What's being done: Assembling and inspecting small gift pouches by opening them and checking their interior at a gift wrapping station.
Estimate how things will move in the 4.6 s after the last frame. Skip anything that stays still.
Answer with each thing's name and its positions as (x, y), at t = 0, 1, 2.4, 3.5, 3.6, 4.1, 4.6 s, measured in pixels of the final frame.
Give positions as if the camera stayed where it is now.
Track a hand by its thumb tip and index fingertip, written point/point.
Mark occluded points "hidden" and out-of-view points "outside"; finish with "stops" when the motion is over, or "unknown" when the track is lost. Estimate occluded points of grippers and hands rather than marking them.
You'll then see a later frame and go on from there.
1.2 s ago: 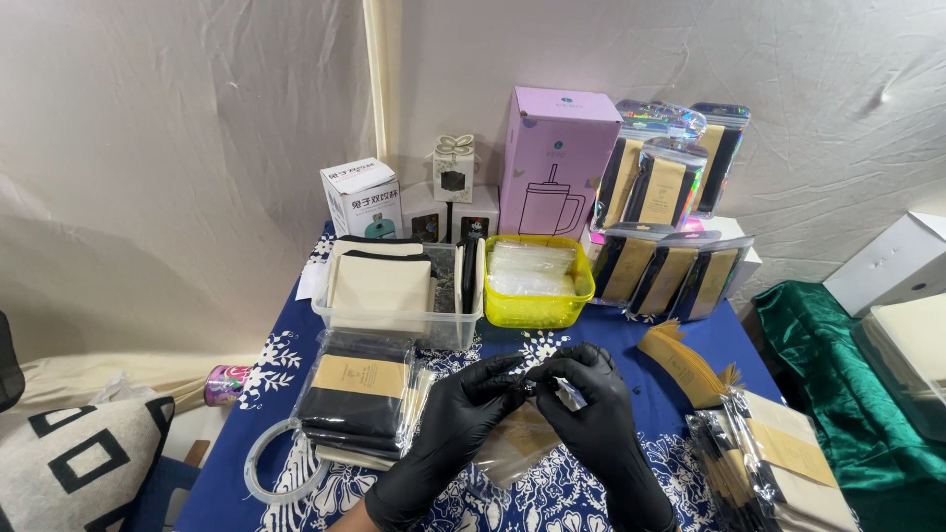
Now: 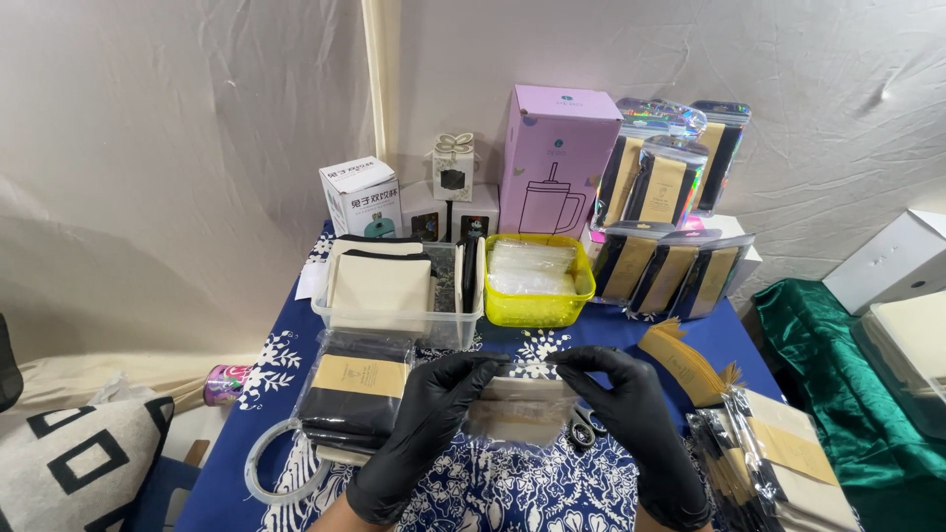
cream pouch with kraft band in clear plastic bag: (519, 412) (517, 408) (501, 381) (489, 380) stops
left hand: (494, 368)/(504, 358) (499, 363)/(500, 361) (477, 381)/(481, 357) (454, 367)/(474, 356) (453, 366)/(472, 356) (454, 367)/(473, 358) (447, 359)/(467, 345)
right hand: (560, 376)/(553, 361) (549, 356)/(549, 347) (563, 359)/(558, 347) (543, 399)/(533, 393) (540, 400)/(531, 396) (536, 406)/(532, 412) (549, 388)/(547, 381)

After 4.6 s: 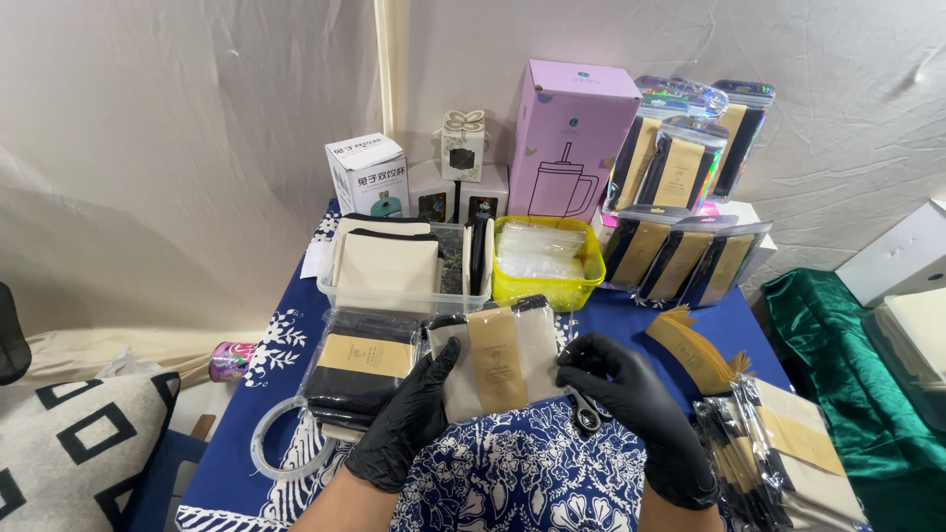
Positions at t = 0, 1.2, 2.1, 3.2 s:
cream pouch with kraft band in clear plastic bag: (497, 361) (493, 384) (495, 396) (506, 414)
left hand: (458, 342)/(477, 328) (460, 343)/(462, 332) (459, 336)/(460, 334) (440, 376)/(452, 372)
right hand: (561, 374)/(559, 366) (545, 349)/(544, 336) (545, 352)/(545, 335) (578, 382)/(566, 380)

